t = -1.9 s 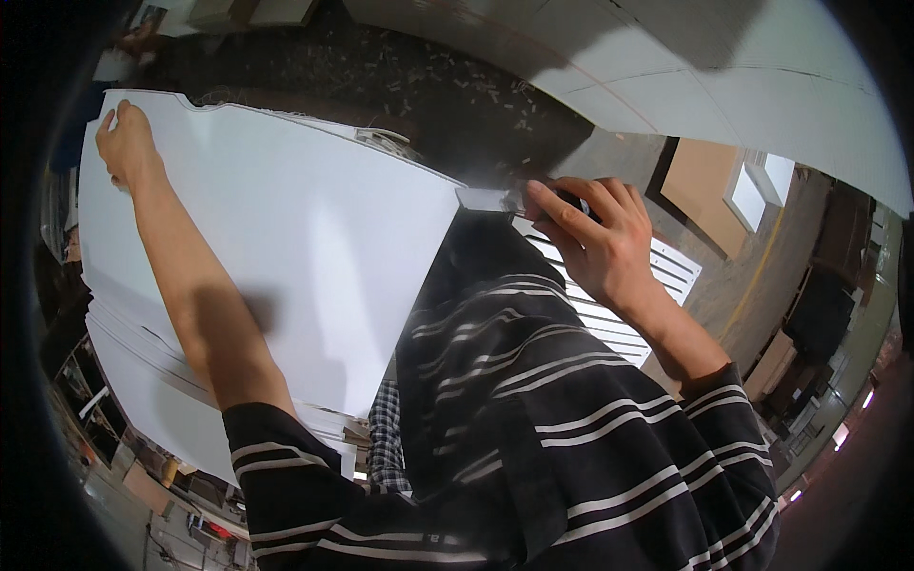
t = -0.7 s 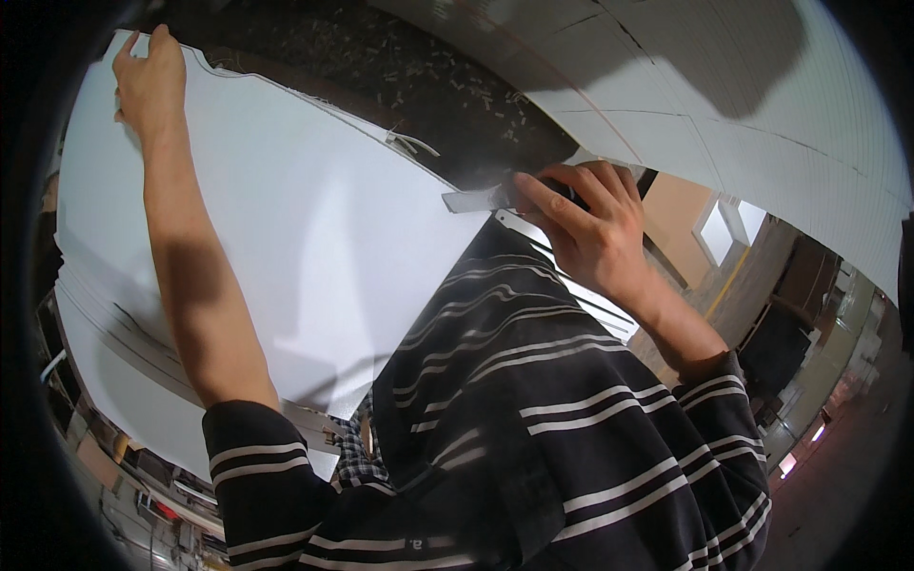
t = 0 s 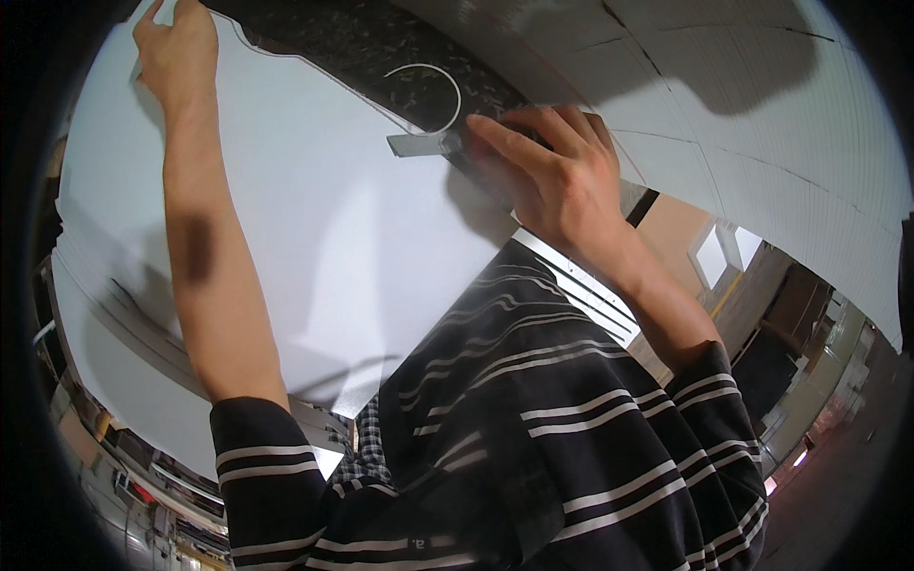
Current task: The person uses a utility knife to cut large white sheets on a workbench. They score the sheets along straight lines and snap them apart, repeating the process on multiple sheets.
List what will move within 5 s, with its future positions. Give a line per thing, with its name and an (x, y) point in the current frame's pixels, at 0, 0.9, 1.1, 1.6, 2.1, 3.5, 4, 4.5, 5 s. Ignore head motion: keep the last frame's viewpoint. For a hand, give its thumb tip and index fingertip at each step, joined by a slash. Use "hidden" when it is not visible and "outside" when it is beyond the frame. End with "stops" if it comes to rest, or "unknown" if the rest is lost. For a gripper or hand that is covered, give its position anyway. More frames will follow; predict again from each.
red and black utility knife: (468, 141) (429, 56) (437, 53) (402, 30) (326, 7) outside outside outside outside
left hand: outside/(159, 4) (143, 35)/(120, 51) unknown
right hand: (486, 160)/(474, 124) (462, 72)/(427, 42) (476, 63)/(436, 32) (431, 36)/(388, 12) (346, 15)/outside outside outside outside outside

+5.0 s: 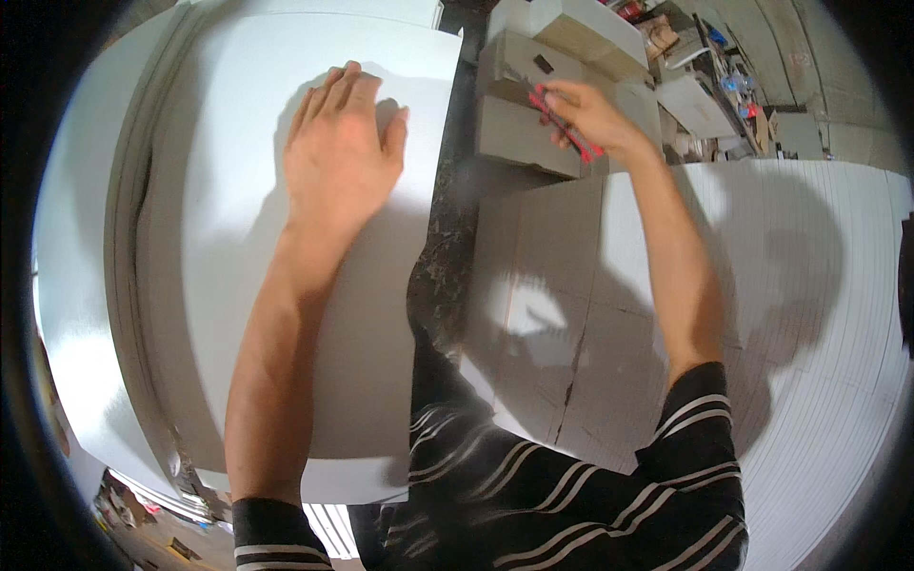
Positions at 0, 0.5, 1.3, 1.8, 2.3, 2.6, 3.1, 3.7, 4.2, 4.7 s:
red and black utility knife: (554, 117) (526, 56) (523, 78) (530, 103) (486, 150) (465, 120) (455, 107) (457, 331) (448, 110) (430, 348)
left hand: (388, 107)/(371, 82) (363, 107)/(358, 84) (336, 168)/(329, 134) (338, 160)/(329, 128) (304, 133)/(302, 123) (305, 128)/(303, 118) (310, 132)/(303, 122) (310, 128)/(304, 116) stops
right hand: (540, 99)/(532, 99) (501, 39)/(509, 53) (492, 77)/(510, 95) (504, 124)/(518, 126) (466, 132)/(465, 112) (447, 111)/(449, 75) (445, 110)/(431, 80) (417, 342)/(381, 339) (435, 106)/(431, 71) (407, 341)/(385, 324)

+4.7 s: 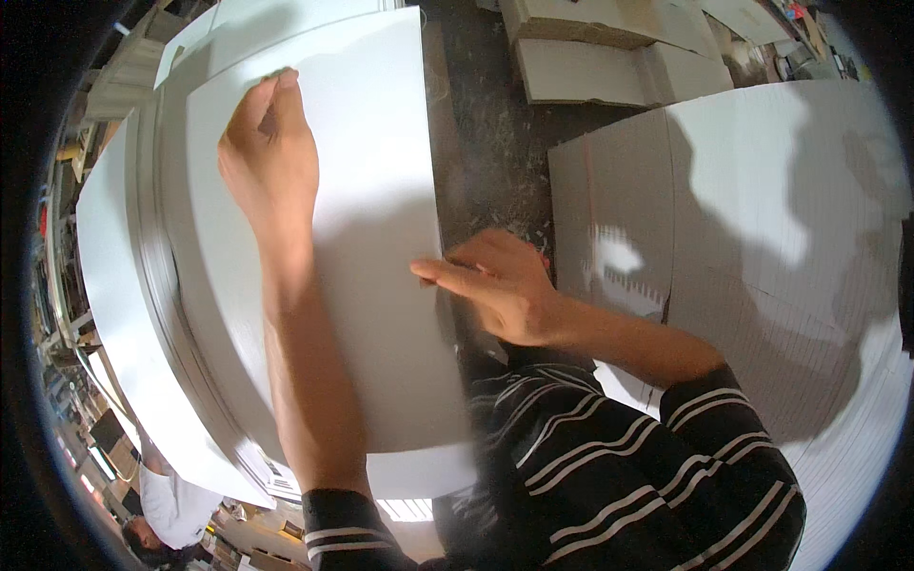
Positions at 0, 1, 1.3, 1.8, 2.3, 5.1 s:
red and black utility knife: (471, 278) (494, 327) (512, 255) (497, 336) (485, 310) (544, 469)
left hand: (287, 80)/(290, 82) (313, 75)/(315, 70) (338, 100)/(324, 69) (322, 100)/(317, 71) (310, 99)/(305, 68) unknown
right hand: (449, 275)/(411, 256) (486, 327)/(463, 283) (501, 267)/(484, 225) (484, 321)/(441, 322) (473, 299)/(421, 302) (524, 488)/(484, 494)

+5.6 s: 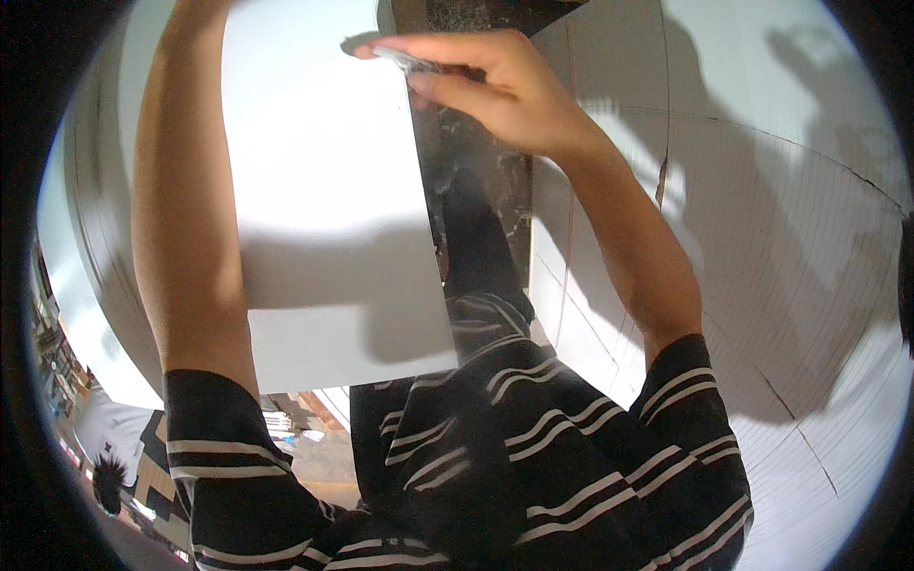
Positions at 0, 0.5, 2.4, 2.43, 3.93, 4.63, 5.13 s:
red and black utility knife: (436, 69) (522, 358) (488, 307) (487, 310) (471, 342) (471, 346) (471, 317)
white panel with curved notch: (278, 128) (281, 122) hidden outside (290, 114) (303, 120) (303, 120)
right hand: (415, 82)/(369, 52) (503, 381)/(470, 381) (506, 272)/(482, 277) (504, 280)/(481, 281) (464, 369)/(488, 349) (466, 365)/(489, 347) (474, 343)/(492, 319)

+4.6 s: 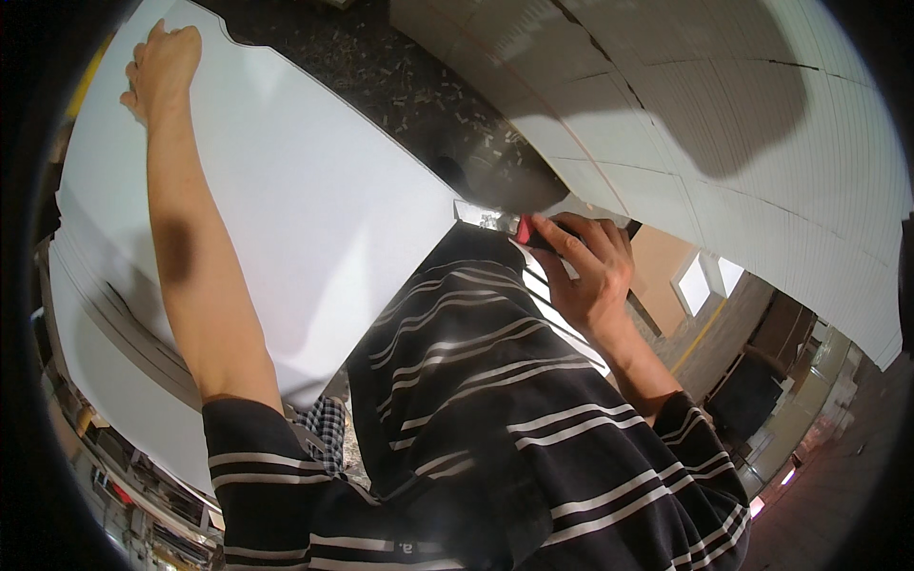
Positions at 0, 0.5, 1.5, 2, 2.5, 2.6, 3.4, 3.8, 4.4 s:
red and black utility knife: (526, 230) (501, 204) (480, 156) (498, 167) (481, 143) (482, 140) (454, 107) (402, 71) (326, 25)
right hand: (538, 253)/(536, 216) (525, 225)/(513, 188) (505, 172)/(487, 133) (523, 187)/(505, 147) (506, 166)/(489, 126) (508, 163)/(492, 123) (482, 128)/(461, 91) (432, 86)/(410, 56) (354, 34)/(334, 14)

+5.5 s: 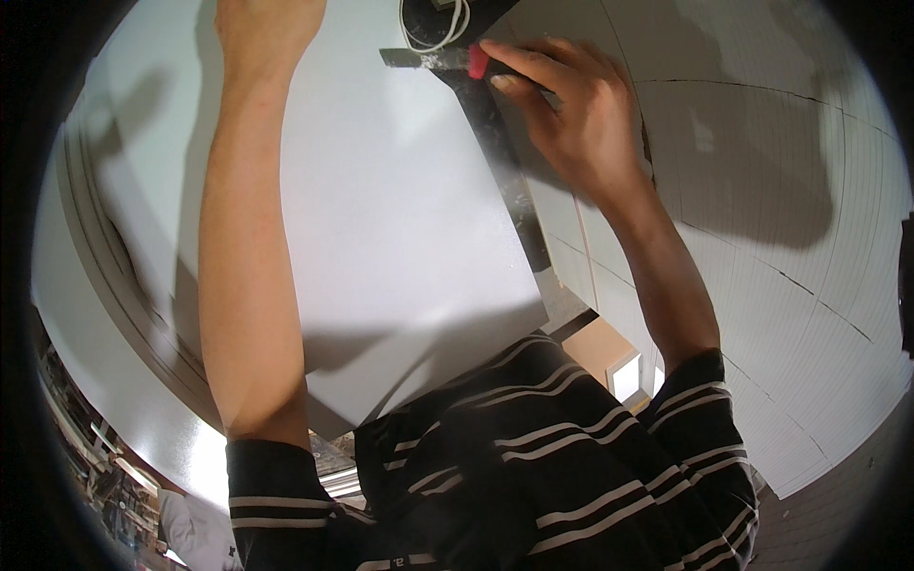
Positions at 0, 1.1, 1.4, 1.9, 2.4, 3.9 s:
red and black utility knife: (477, 61) (448, 25) outside outside outside (434, 36)
left hand: outside outside outside outside (388, 3)/outside (348, 33)/outside
right hand: (500, 84)/(490, 57) (469, 50)/(470, 22) (459, 10)/outside outside outside (459, 62)/(446, 21)

